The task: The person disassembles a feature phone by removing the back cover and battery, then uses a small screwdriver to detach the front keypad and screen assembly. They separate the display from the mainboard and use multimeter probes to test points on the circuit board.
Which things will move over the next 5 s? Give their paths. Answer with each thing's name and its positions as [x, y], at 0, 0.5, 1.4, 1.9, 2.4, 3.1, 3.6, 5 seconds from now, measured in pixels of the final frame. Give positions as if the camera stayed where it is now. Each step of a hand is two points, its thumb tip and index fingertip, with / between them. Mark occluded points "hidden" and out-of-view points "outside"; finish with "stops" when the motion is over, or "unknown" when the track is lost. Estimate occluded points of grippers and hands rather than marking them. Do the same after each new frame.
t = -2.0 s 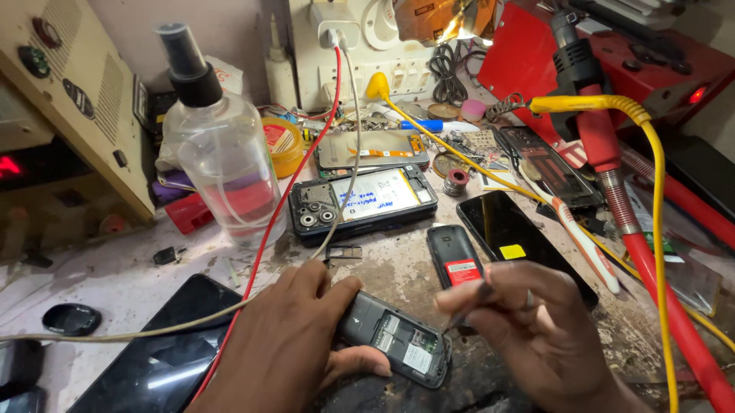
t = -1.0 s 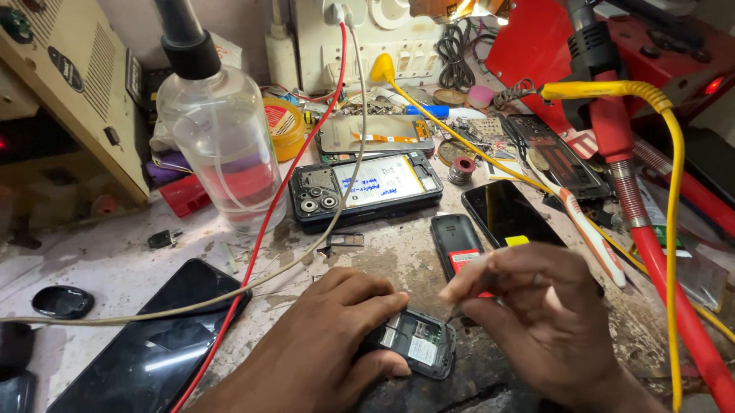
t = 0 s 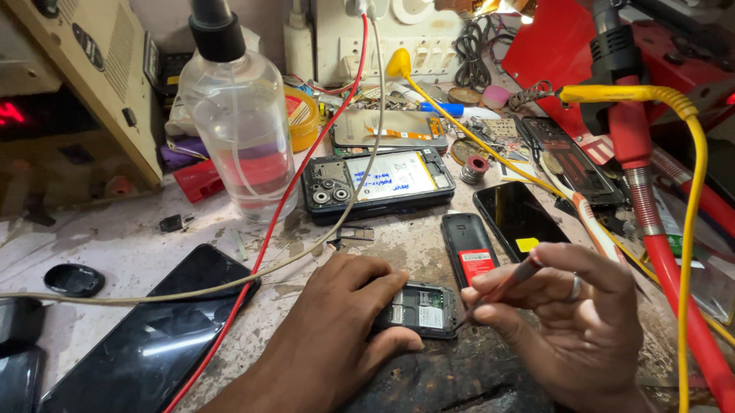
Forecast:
small precision screwdriver: [503, 288] [496, 294] [481, 307] [489, 302] [484, 299] [486, 299] [508, 257] [417, 248]
left hand: [419, 347]/[403, 274] [422, 347]/[404, 272] [420, 349]/[404, 275] [401, 341]/[404, 261] [398, 343]/[390, 254] [397, 344]/[389, 252] [400, 347]/[395, 250] [389, 348]/[355, 189]
right hand: [486, 316]/[543, 248] [474, 326]/[532, 264] [478, 322]/[513, 275] [481, 321]/[527, 268] [478, 318]/[516, 259] [473, 332]/[514, 268] [492, 290]/[541, 222] [408, 273]/[431, 213]

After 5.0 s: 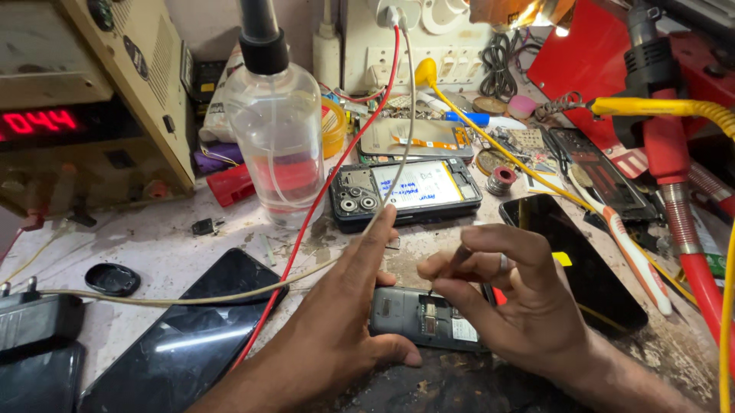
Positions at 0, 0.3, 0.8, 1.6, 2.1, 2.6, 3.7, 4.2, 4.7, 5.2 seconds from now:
black feature phone: [427, 318] [426, 319] [427, 321] [429, 321] [429, 323] [426, 313] [461, 327] [433, 320] [423, 312] [427, 316]
small precision screwdriver: [452, 264] [445, 265] [454, 264] [453, 257] [463, 253] [478, 245] [597, 180] [483, 257] [440, 316] [448, 303]
left hand: [420, 366]/[387, 202] [416, 366]/[388, 210] [415, 367]/[396, 224] [434, 363]/[395, 216] [431, 369]/[406, 217] [423, 355]/[385, 212] [495, 261]/[496, 261] [416, 351]/[410, 267] [413, 346]/[401, 269] [413, 356]/[410, 307]
right hand: [441, 290]/[469, 229] [445, 282]/[469, 223] [444, 286]/[476, 227] [447, 280]/[474, 214] [441, 282]/[480, 208] [467, 276]/[509, 201] [556, 198]/[655, 152] [468, 290]/[513, 205] [429, 344]/[476, 272] [436, 327]/[476, 275]

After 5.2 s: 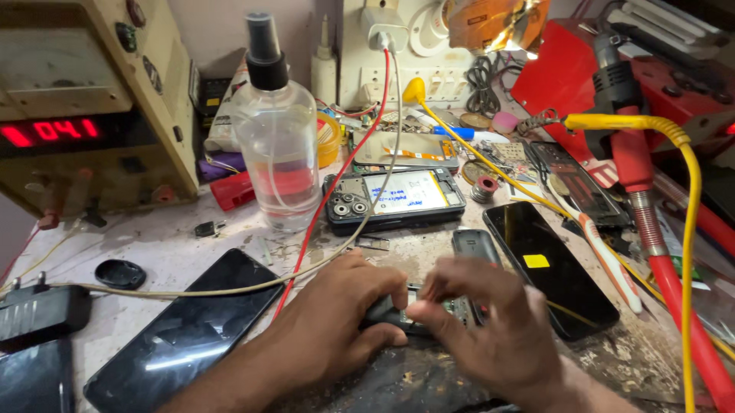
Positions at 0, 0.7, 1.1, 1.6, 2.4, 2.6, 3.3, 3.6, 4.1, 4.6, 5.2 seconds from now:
black feature phone: [413, 307] [416, 312] [416, 312] [418, 313] [416, 317] [416, 314] [456, 276] [456, 276] [439, 336] [420, 343] [419, 340]
small precision screwdriver: [431, 293] [432, 283] [433, 289] [434, 286] [448, 272] [494, 252] [629, 218] [629, 219] [561, 231] [437, 259] [425, 266]
left hand: [400, 346]/[398, 299] [395, 345]/[401, 321] [401, 347]/[404, 323] [401, 348]/[408, 320] [407, 361]/[414, 315] [398, 348]/[403, 298] [455, 240]/[446, 257] [456, 241]/[445, 265] [421, 358]/[426, 330] [391, 385]/[402, 353] [387, 386]/[396, 356]
right hand: [421, 317]/[454, 265] [436, 307]/[450, 248] [431, 314]/[452, 250] [426, 318]/[450, 248] [438, 305]/[469, 231] [470, 275]/[530, 202] [606, 222]/[709, 185] [604, 222]/[708, 183] [555, 238]/[586, 171] [431, 274]/[442, 259] [416, 281]/[419, 265]

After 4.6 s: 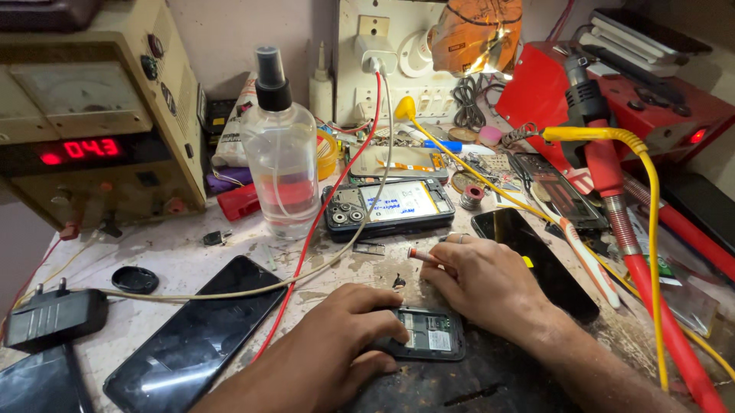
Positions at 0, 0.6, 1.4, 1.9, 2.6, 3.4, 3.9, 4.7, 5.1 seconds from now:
small precision screwdriver: [430, 259] [419, 266] [445, 256] [476, 236] [418, 230] [496, 292] [510, 306] [383, 262] [524, 205]
phone back cover with red battery: [481, 291] [481, 291] [481, 291] [481, 291] [481, 291] [481, 281] [488, 299] [478, 283] [472, 274]
left hand: [390, 373]/[399, 344] [386, 374]/[393, 347] [385, 382]/[391, 360] [383, 383]/[392, 357] [384, 383]/[392, 352] [380, 376]/[394, 354] [380, 374]/[394, 354] [385, 376]/[394, 342] [384, 363]/[382, 286]
right hand: [425, 273]/[434, 260] [410, 279]/[413, 265] [432, 274]/[439, 258] [463, 253]/[474, 245] [414, 239]/[421, 231] [469, 316]/[499, 287] [489, 335]/[512, 306] [380, 273]/[390, 261] [520, 233]/[503, 216]

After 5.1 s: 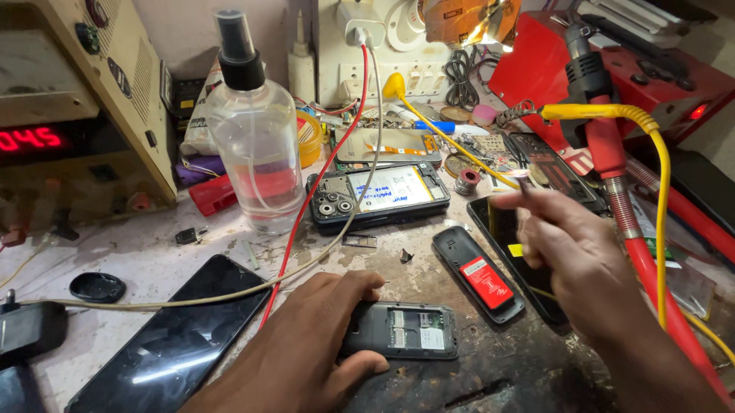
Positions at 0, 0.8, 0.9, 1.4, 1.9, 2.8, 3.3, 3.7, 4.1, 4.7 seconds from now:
black feature phone: [401, 330] [404, 328] [403, 328] [403, 328] [409, 324] [408, 322] [401, 319] [398, 316] [405, 317] [401, 302]
small precision screwdriver: [527, 190] [516, 294] [513, 295] [502, 287] [484, 301] [480, 307] [490, 240] [503, 230] [506, 235] [498, 262]
left hand: [380, 367]/[376, 284] [387, 364]/[379, 277] [386, 364]/[378, 275] [385, 364]/[379, 275] [386, 361]/[387, 273] [382, 362]/[400, 289] [381, 355]/[379, 266] [382, 352]/[380, 259] [385, 353]/[380, 250] [391, 317]/[349, 223]
right hand: [523, 221]/[504, 202] [497, 305]/[579, 272] [497, 308]/[566, 275] [479, 311]/[546, 255] [477, 320]/[475, 289] [465, 318]/[476, 304] [480, 256]/[491, 249] [490, 237]/[502, 233] [517, 254]/[524, 225] [475, 317]/[476, 268]

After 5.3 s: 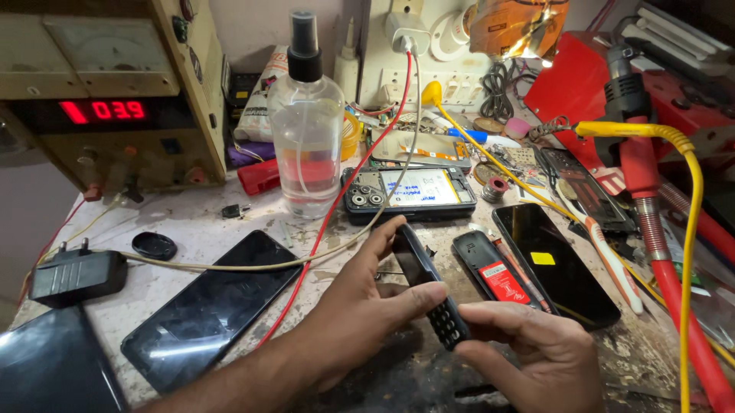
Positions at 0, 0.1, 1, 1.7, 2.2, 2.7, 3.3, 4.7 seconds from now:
black feature phone: [430, 283] [437, 283] [438, 286] [440, 285] [437, 288] [432, 293] [428, 296] [452, 256]
left hand: [436, 293]/[407, 226] [448, 290]/[424, 225] [447, 288]/[435, 242] [461, 339]/[394, 215] [443, 336]/[406, 210] [424, 289]/[411, 225] [408, 252]/[408, 231] [442, 322]/[424, 208]
right hand: [467, 351]/[464, 312] [484, 349]/[476, 313] [483, 339]/[478, 314] [473, 341]/[488, 297] [452, 349]/[479, 315] [456, 353]/[465, 322] [452, 357]/[447, 337] [484, 318]/[474, 277]

